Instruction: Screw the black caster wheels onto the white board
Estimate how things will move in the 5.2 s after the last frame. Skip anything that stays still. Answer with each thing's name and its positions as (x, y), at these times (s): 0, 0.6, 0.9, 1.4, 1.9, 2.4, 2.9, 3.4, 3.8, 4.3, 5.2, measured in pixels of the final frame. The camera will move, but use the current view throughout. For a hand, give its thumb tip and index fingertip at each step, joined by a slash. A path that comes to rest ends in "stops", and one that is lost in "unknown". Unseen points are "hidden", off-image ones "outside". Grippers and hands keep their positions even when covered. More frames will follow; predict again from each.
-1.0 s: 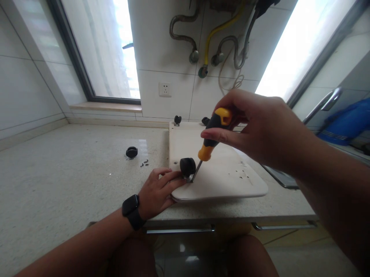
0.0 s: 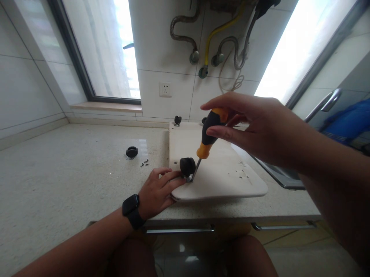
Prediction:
yellow and black screwdriver: (207, 142) (206, 142) (201, 141) (208, 142) (206, 142) (205, 142) (213, 143) (216, 145) (210, 143) (206, 142) (214, 143)
right hand: (203, 131)/(200, 111) (198, 131)/(201, 114) (208, 130)/(189, 103) (208, 126)/(196, 106) (211, 132)/(191, 100) (212, 128)/(194, 103) (208, 123)/(216, 119) (206, 123)/(221, 125) (215, 127)/(207, 108) (212, 126)/(200, 102) (211, 121)/(218, 119)

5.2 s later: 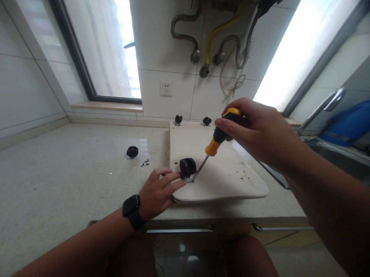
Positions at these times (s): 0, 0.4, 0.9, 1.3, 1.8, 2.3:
yellow and black screwdriver: (215, 143) (216, 144) (223, 145) (220, 146) (214, 145) (215, 145)
right hand: (212, 121)/(219, 119) (220, 131)/(211, 110) (228, 131)/(221, 110) (212, 132)/(222, 125) (211, 133)/(224, 127) (203, 132)/(228, 132)

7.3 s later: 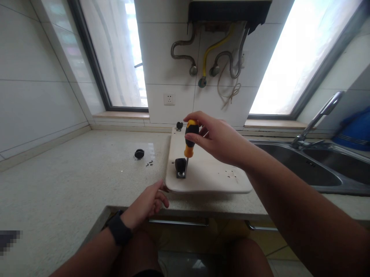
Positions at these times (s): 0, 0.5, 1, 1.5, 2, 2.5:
left hand: (165, 178)/(168, 193) (180, 171)/(176, 183) (180, 171)/(175, 184) (179, 171)/(177, 184) (178, 172)/(176, 186) (177, 173)/(175, 188)
right hand: (184, 135)/(183, 123) (187, 131)/(184, 124) (183, 132)/(192, 127) (178, 135)/(189, 128) (177, 136)/(190, 127) (182, 136)/(178, 115)

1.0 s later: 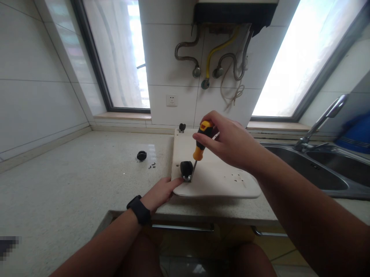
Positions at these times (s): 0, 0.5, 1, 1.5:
right hand: (193, 135)/(201, 130) (187, 139)/(198, 131) (186, 139)/(198, 130) (192, 140)/(187, 117)

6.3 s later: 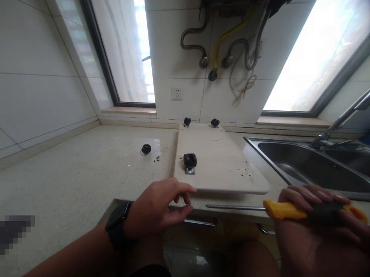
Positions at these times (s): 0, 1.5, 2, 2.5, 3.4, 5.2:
yellow and black screwdriver: (292, 211) hidden (276, 239) (262, 220) (249, 203) (249, 176)
small dark screw: (190, 205) hidden hidden hidden hidden (193, 171)
left hand: (188, 206)/(196, 194) (195, 211)/(204, 206) (192, 206)/(202, 199) (189, 203)/(199, 194) (190, 203)/(194, 198) (173, 176)/(172, 170)

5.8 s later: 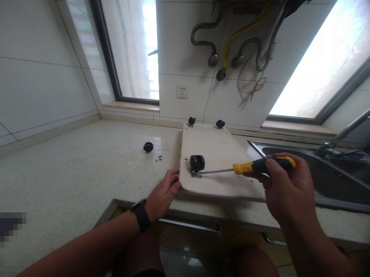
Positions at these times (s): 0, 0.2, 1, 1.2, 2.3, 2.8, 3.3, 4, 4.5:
yellow and black screwdriver: (247, 168) (248, 167) (247, 162) (247, 164) (251, 170) (255, 178) (235, 155) (210, 138) (203, 138)
left hand: (180, 181)/(181, 174) (180, 181)/(182, 174) (180, 181)/(181, 173) (180, 180)/(181, 174) (180, 181)/(181, 174) (179, 181)/(181, 174) (179, 181)/(181, 174) (182, 185)/(182, 173) (188, 195)/(184, 172)
right hand: (267, 156)/(275, 155) (267, 155)/(277, 153) (260, 153)/(276, 145) (261, 158)/(279, 145) (259, 178)/(280, 154) (260, 193)/(290, 164) (240, 157)/(252, 133) (212, 130)/(205, 100) (205, 127)/(196, 96)

